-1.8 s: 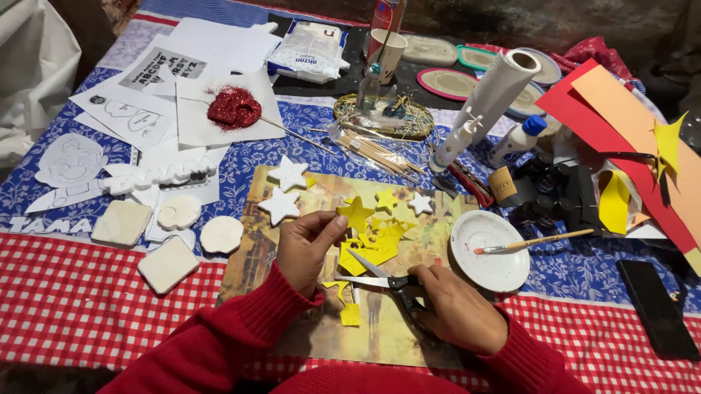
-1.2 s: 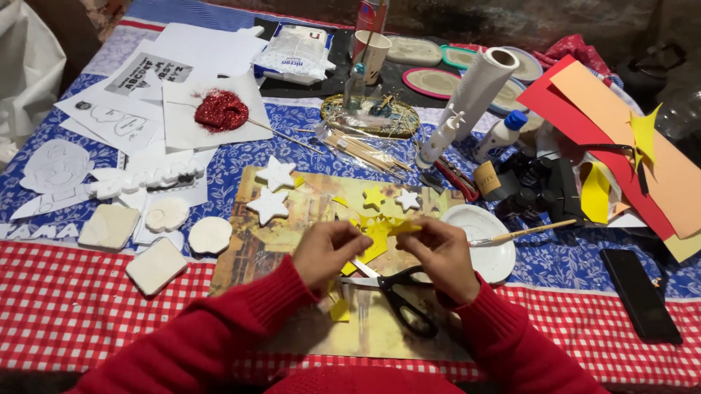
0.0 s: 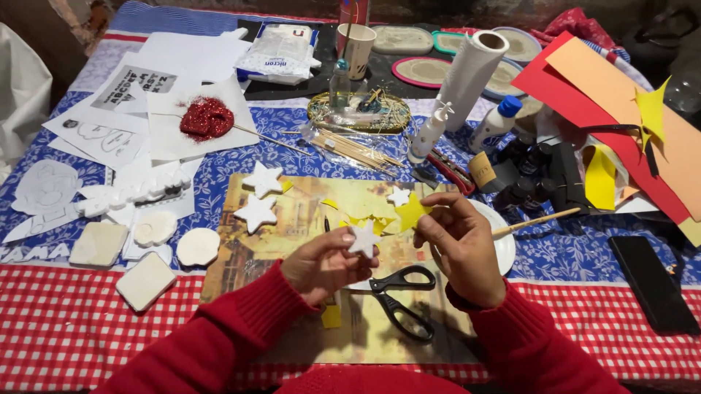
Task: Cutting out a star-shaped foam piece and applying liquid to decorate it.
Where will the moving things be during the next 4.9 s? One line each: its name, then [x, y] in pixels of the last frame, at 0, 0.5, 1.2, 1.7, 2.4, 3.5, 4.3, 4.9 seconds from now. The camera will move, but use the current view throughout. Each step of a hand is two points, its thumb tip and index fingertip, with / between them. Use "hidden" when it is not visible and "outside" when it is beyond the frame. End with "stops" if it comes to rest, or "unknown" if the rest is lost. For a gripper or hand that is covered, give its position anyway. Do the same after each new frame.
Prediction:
yellow star cutout: [411, 212] [367, 238] [360, 241] [357, 242] [363, 245] [358, 247] [354, 247] [354, 235]
white foam star with yellow backing: [364, 239] [356, 250] [352, 241] [351, 241] [351, 240] [351, 244] [347, 243] [348, 232]
left hand: [350, 239]/[358, 238] [347, 254]/[364, 232] [344, 250]/[359, 228] [340, 251]/[360, 228] [350, 266]/[361, 237] [351, 269]/[348, 231] [346, 253]/[342, 223] [344, 243]/[340, 223]
right hand: [424, 220]/[424, 205] [385, 236]/[382, 226] [372, 244]/[376, 232] [370, 250]/[372, 235] [376, 254]/[377, 240] [376, 252]/[374, 240] [370, 249]/[368, 234] [361, 249]/[359, 232]

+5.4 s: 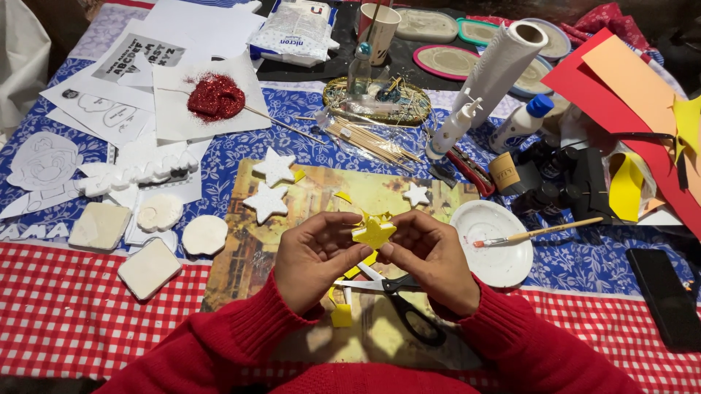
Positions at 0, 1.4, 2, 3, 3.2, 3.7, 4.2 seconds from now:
left hand: [363, 251]/[361, 221] [376, 272]/[362, 239] [366, 259]/[358, 239] [357, 253]/[362, 236] [357, 251]/[358, 221] [351, 249]/[362, 234] [356, 250]/[356, 218]

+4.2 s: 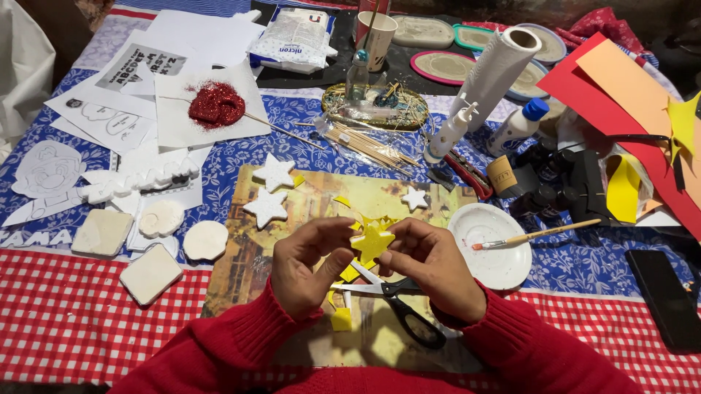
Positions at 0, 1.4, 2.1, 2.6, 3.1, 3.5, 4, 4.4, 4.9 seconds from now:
yellow star cutout: [371, 242] [412, 231] [383, 258] [381, 255] stops
white foam star with yellow backing: [371, 241] [372, 241] [375, 256] hidden hidden hidden hidden hidden hidden
left hand: [351, 254]/[351, 222] [352, 249]/[359, 236] [363, 259]/[372, 248] [362, 262]/[372, 245] [360, 257]/[364, 240] stops
right hand: [383, 255]/[381, 241] [430, 224]/[430, 216] [396, 251]/[385, 240] [389, 245]/[388, 233] [398, 249]/[396, 231] [397, 245]/[392, 234] [397, 246]/[391, 234] stops

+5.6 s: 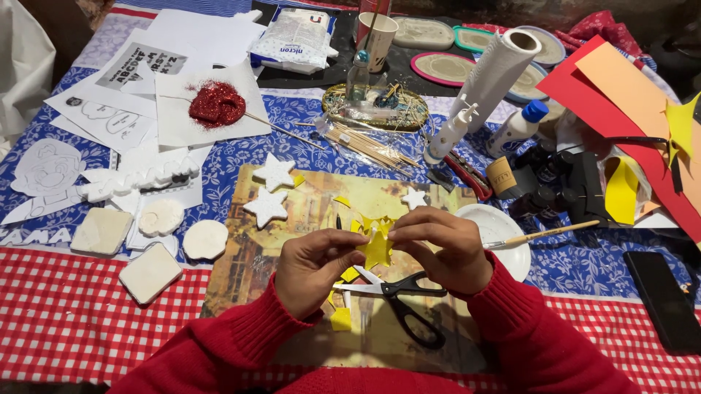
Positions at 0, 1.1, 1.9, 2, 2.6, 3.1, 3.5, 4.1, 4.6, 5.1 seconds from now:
yellow star cutout: [377, 250] [373, 258] [372, 252] [369, 247] [385, 224] [371, 235] [373, 243] [372, 265] [384, 242] [369, 244]
white foam star with yellow backing: hidden [373, 264] [368, 258] [365, 253] [367, 246] [362, 255] hidden hidden hidden hidden
left hand: [358, 259]/[363, 240] [368, 275]/[353, 252] [364, 267]/[354, 238] [365, 264]/[355, 237] [359, 249]/[357, 236] [379, 282]/[378, 247] [372, 269]/[367, 245] [367, 275]/[353, 253] [371, 281]/[358, 238] [363, 260]/[362, 251]
right hand: [398, 246]/[394, 234] [393, 274]/[399, 243] [389, 265]/[388, 248] [389, 260]/[390, 244] [408, 223]/[403, 216] [394, 240]/[389, 234] [387, 246]/[386, 249] [375, 260]/[367, 269] [400, 237]/[397, 247] [417, 223]/[398, 234]

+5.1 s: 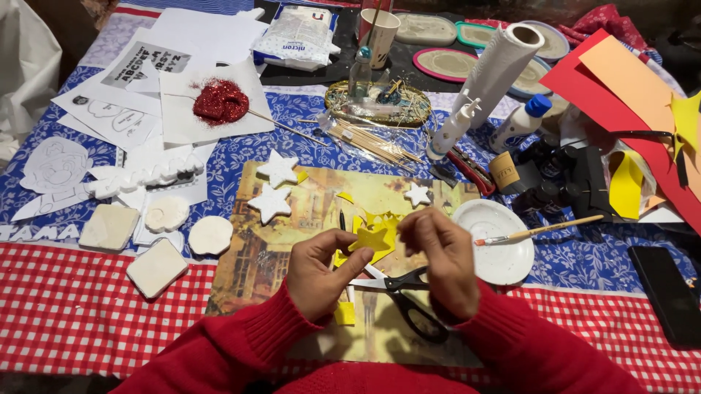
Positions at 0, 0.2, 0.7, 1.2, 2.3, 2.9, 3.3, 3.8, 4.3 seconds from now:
black-handled scissors: [393, 286] [393, 286] [398, 277] [409, 300] [398, 284] stops
cut-up yellow foam sheet: [381, 243] [381, 243] [381, 243] [337, 224] [343, 222] stops
right hand: [420, 219]/[400, 230] [406, 284]/[405, 266] [428, 298]/[413, 267] [438, 326]/[425, 284] [402, 325]/[389, 299] [404, 324]/[390, 301] [400, 322]/[388, 299] stops

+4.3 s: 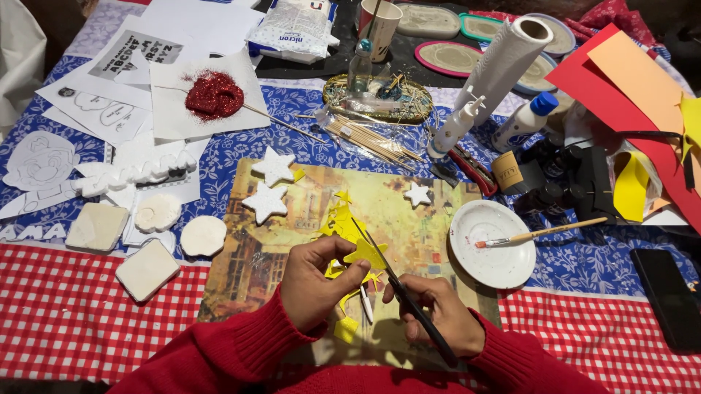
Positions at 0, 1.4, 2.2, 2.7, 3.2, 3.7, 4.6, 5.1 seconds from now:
yellow star cutout: [367, 254] [365, 253] [365, 254] [365, 256] [365, 256] [370, 263] [379, 269] [378, 266]
left hand: [365, 266]/[359, 258] [362, 266]/[358, 255] [362, 266]/[360, 255] [361, 266]/[359, 256] [362, 268]/[361, 259] [368, 273]/[367, 273] [380, 281]/[378, 298] [380, 277]/[376, 295]
right hand: [399, 329]/[388, 302] [398, 328]/[393, 304] [398, 326]/[396, 307] [399, 322]/[394, 310] [402, 324]/[393, 310] [393, 329]/[383, 318] [384, 326]/[375, 316] [384, 319]/[378, 313]

